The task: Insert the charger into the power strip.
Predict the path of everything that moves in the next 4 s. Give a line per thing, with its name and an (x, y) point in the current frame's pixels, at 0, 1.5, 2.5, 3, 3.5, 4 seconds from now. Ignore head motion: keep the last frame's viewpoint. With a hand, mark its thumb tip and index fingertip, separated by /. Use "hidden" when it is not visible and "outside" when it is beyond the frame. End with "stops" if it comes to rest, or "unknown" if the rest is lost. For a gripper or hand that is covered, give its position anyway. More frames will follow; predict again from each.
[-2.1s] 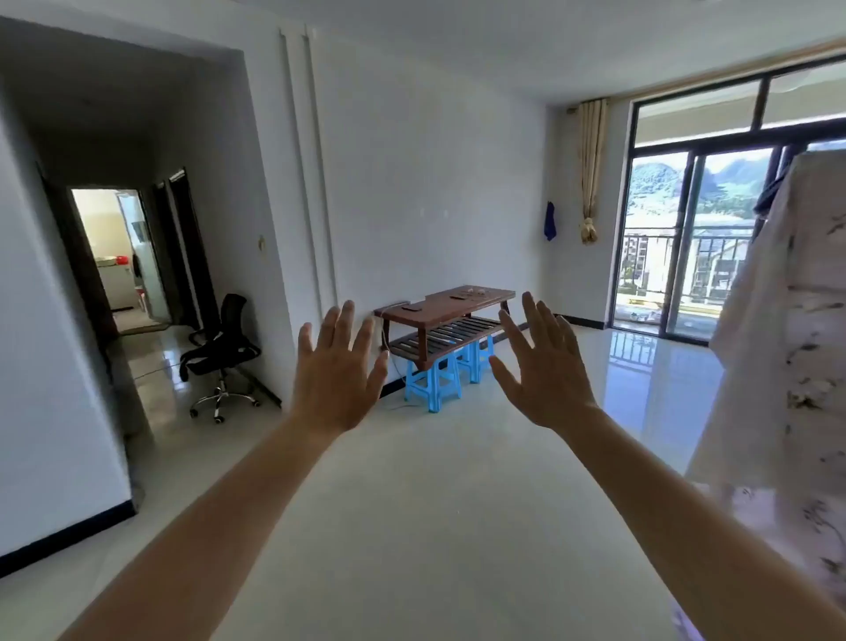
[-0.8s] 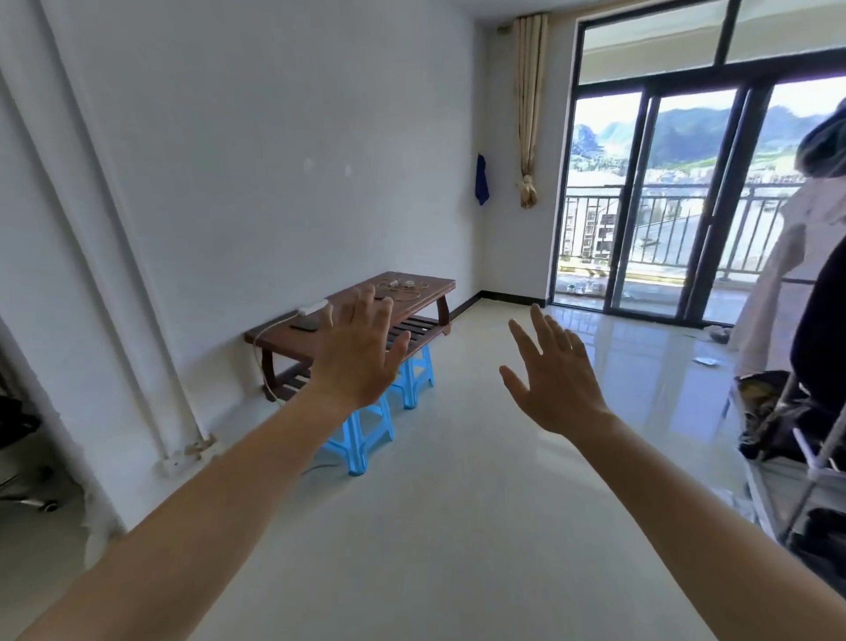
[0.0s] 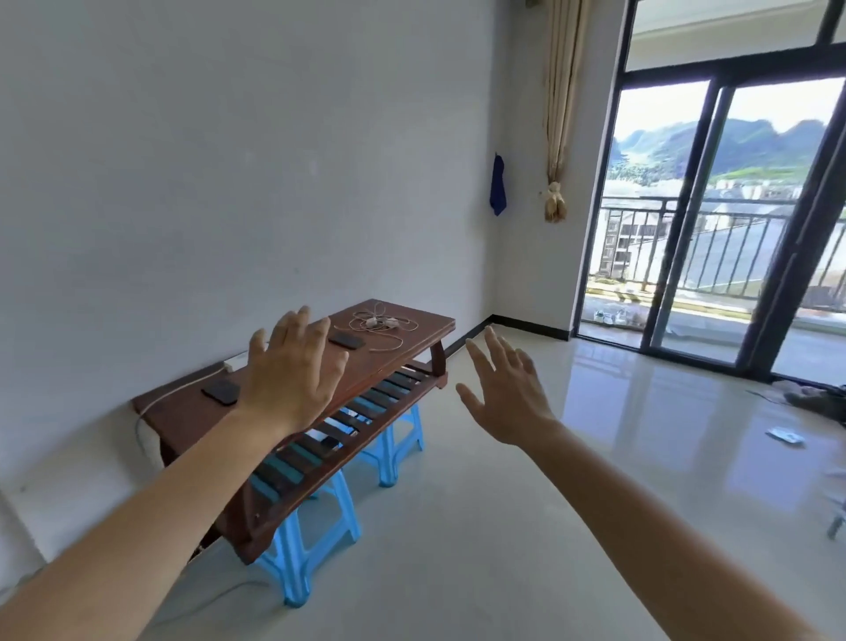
small white charger: hidden (386, 303) (345, 285) (305, 267) (274, 318) (259, 340)
white charging cable: hidden (368, 293) (368, 304) (362, 284) (338, 290) (328, 296)
left hand: (341, 354)/(322, 325) (360, 310)/(350, 310) (352, 319)/(343, 322) (294, 330)/(280, 334) (258, 365)/(240, 365) (254, 366)/(234, 358)
right hand: (459, 385)/(471, 340) (385, 302)/(384, 298) (349, 281)/(345, 287) (312, 265)/(304, 269) (273, 317)/(274, 317) (259, 339)/(257, 338)

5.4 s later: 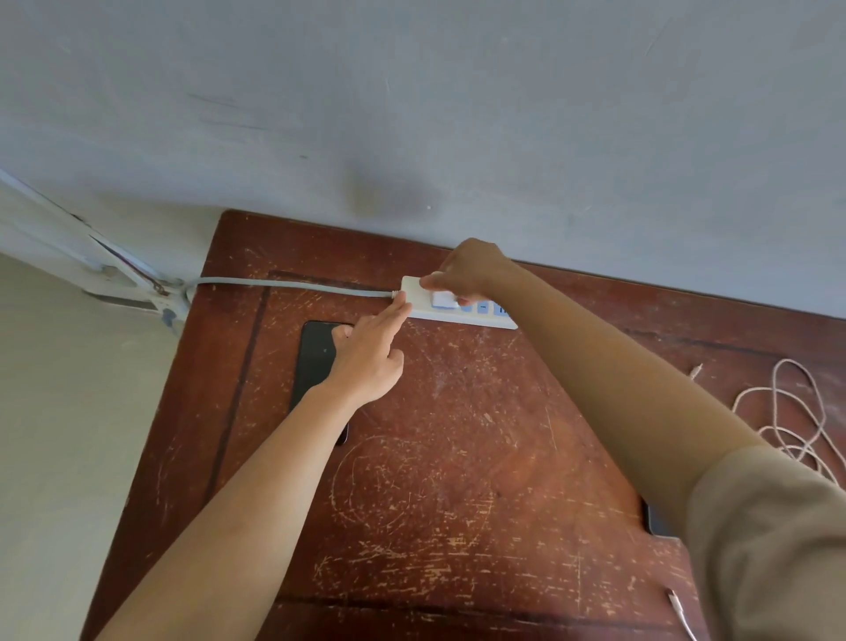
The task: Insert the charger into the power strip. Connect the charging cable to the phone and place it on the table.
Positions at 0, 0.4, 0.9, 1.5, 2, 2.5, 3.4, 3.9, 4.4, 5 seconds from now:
white charging cable: (787, 423) (777, 415) (793, 468) (802, 464) (788, 451) (788, 458) (728, 554) (621, 566) (662, 618) (761, 633)
left hand: (393, 345)/(408, 296) (383, 341)/(406, 296) (390, 345)/(411, 302) (614, 435)/(635, 385) (743, 445)/(752, 422) (685, 428)/(684, 419) (667, 524)/(634, 506) (513, 451)/(515, 427) (691, 465)/(629, 476) (745, 467)/(704, 512)
right hand: (427, 278)/(448, 296) (427, 294)/(437, 288) (448, 297)/(476, 289) (725, 496)/(733, 472) (736, 527)/(725, 492) (840, 468)/(800, 459) (775, 541)/(758, 537) (755, 537)/(732, 528) (675, 588)/(642, 567) (696, 547)/(656, 526)

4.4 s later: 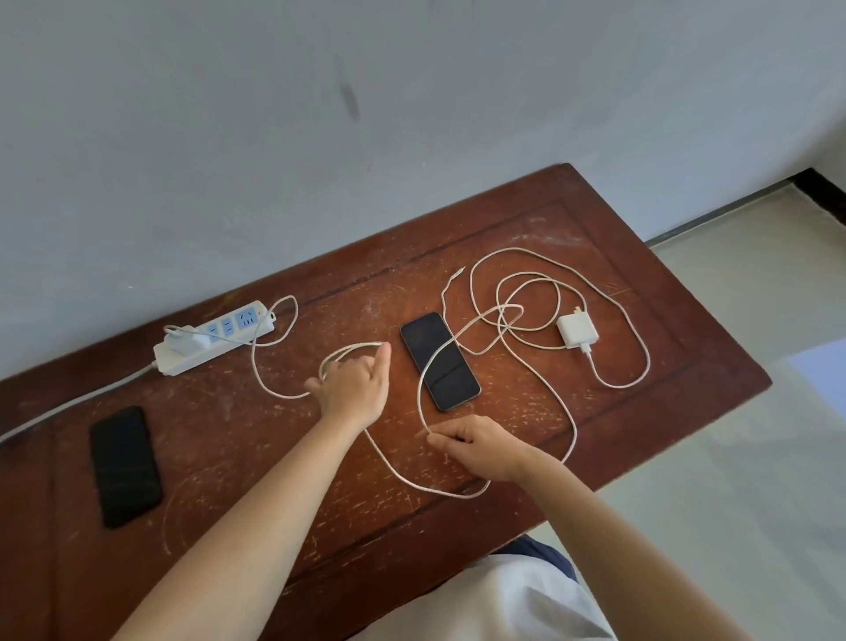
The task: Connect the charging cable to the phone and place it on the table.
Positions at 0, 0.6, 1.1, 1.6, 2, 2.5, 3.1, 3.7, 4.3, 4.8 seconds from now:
black phone: (126, 465) (126, 465) (126, 465) (126, 465) (126, 465) (130, 456) (101, 470) outside outside outside
white charging cable: (410, 463) (365, 418) (269, 443) (253, 546) (212, 587) (254, 541) (222, 547) outside outside outside
left hand: (382, 343)/(379, 379) (333, 322)/(327, 369) (203, 437)/(200, 490) (186, 493)/(206, 528) (145, 534)/(99, 522) (135, 460)/(75, 471) (78, 459)/(99, 458) outside outside outside
right hand: (430, 436)/(417, 438) (430, 397)/(407, 402) (330, 393)/(342, 377) (359, 324)/(322, 338) (258, 448)/(238, 462) (242, 503)/(232, 516) (222, 483)/(215, 502) outside outside outside

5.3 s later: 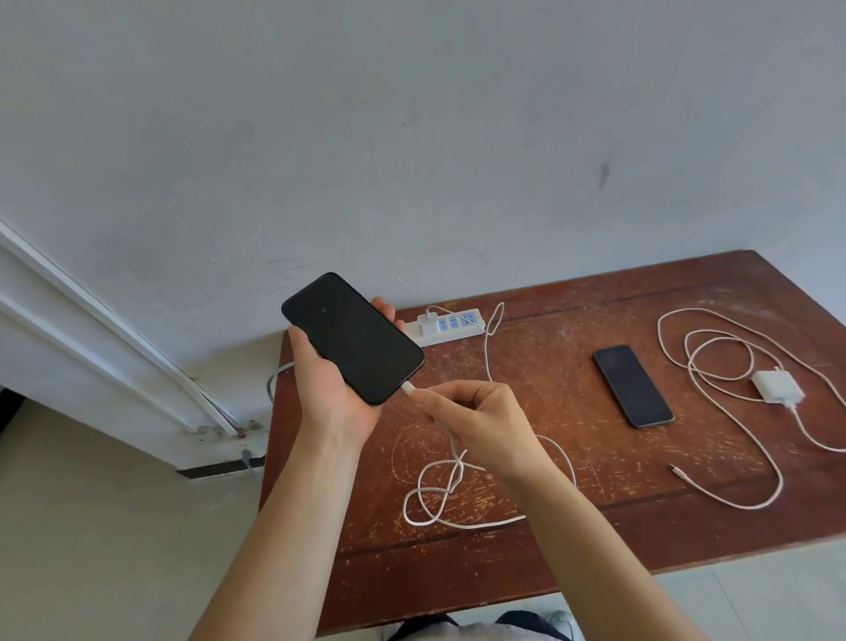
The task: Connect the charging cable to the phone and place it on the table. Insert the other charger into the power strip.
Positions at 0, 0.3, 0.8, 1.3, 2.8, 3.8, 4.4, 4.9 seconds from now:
black phone: (353, 338) (357, 331) (367, 333) (373, 345) (349, 401) (352, 409) stops
white charging cable: (463, 486) (458, 481) (452, 481) (452, 481) (470, 482) (451, 468) stops
left hand: (311, 315)/(362, 297) (310, 311)/(364, 291) (318, 312)/(371, 299) (327, 315)/(372, 310) (328, 386)/(346, 388) (329, 386)/(345, 400) (354, 405)/(349, 400) (592, 426)/(565, 403)
right hand: (416, 389)/(416, 410) (414, 393)/(410, 418) (436, 371)/(419, 388) (435, 380)/(419, 388) (414, 464)/(406, 467) (386, 443)/(371, 429) (472, 412)/(483, 388) (714, 474)/(723, 445)

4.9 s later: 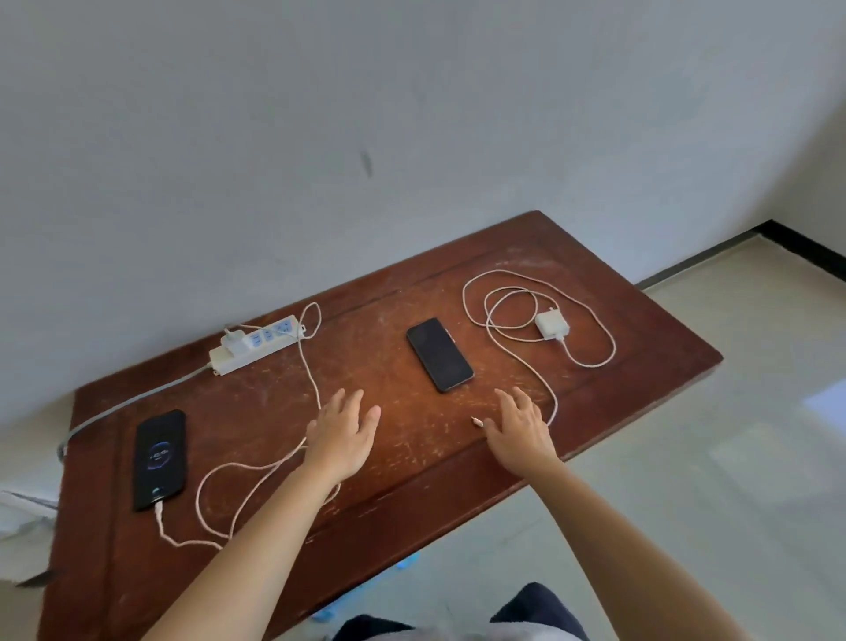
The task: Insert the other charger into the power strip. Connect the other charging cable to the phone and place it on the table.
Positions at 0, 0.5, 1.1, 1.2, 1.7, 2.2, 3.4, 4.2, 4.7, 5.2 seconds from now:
large white charger: (551, 324) (551, 324) (525, 306) (501, 290) (387, 285) (329, 283) (286, 321) stops
white charging cable: (513, 317) (513, 317) (505, 319) (530, 307) (514, 297) (488, 299) (470, 284) (474, 284) (506, 314) (506, 314)
left hand: (375, 406)/(360, 390) (453, 383)/(428, 368) (444, 386)/(429, 388) (437, 373)/(426, 391) (347, 378)/(328, 376) (311, 339)/(293, 340) (291, 371)/(252, 347) (293, 373)/(255, 350) (317, 376)/(288, 359) (456, 346)/(414, 337)
right hand: (489, 418)/(499, 389) (553, 364)/(571, 342) (515, 309)/(538, 287) (493, 293)/(515, 269) (387, 298)/(386, 267) (332, 296)/(339, 270) (294, 320)/(283, 312) (282, 335)/(270, 322) (387, 328)/(387, 290) (484, 425)/(490, 391)

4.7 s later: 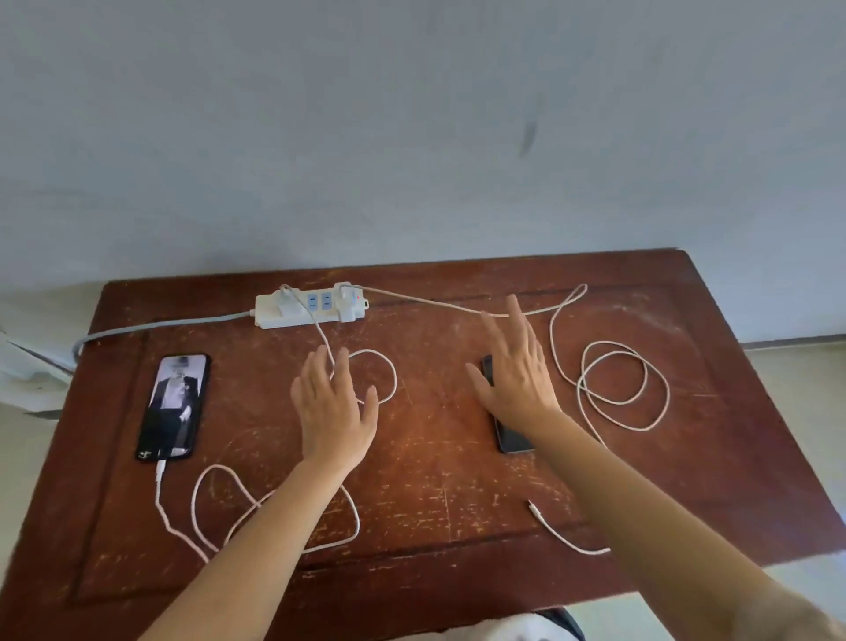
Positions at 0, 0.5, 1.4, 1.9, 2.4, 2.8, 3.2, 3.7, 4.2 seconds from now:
black phone in a clear case: (508, 407) (513, 397) (519, 388) (515, 322) (533, 314) (524, 325) (523, 323) (538, 311) (555, 304)
white charging cable: (601, 370) (601, 370) (623, 377) (663, 378) (686, 392) (702, 405) (720, 406) (740, 409) (755, 414)
left hand: (370, 390)/(342, 356) (541, 411)/(492, 373) (550, 372)/(533, 388) (498, 290)/(537, 283) (512, 297)/(554, 278) (503, 295)/(543, 274) (502, 293)/(550, 273) (514, 273)/(565, 262) (522, 270)/(587, 257)
right hand: (472, 366)/(488, 317) (547, 532)/(561, 480) (640, 433)/(625, 415) (721, 366)/(683, 365) (717, 394)/(682, 388) (674, 411)/(653, 412) (668, 408)/(646, 419) (673, 401)/(657, 422) (685, 404)/(654, 421)

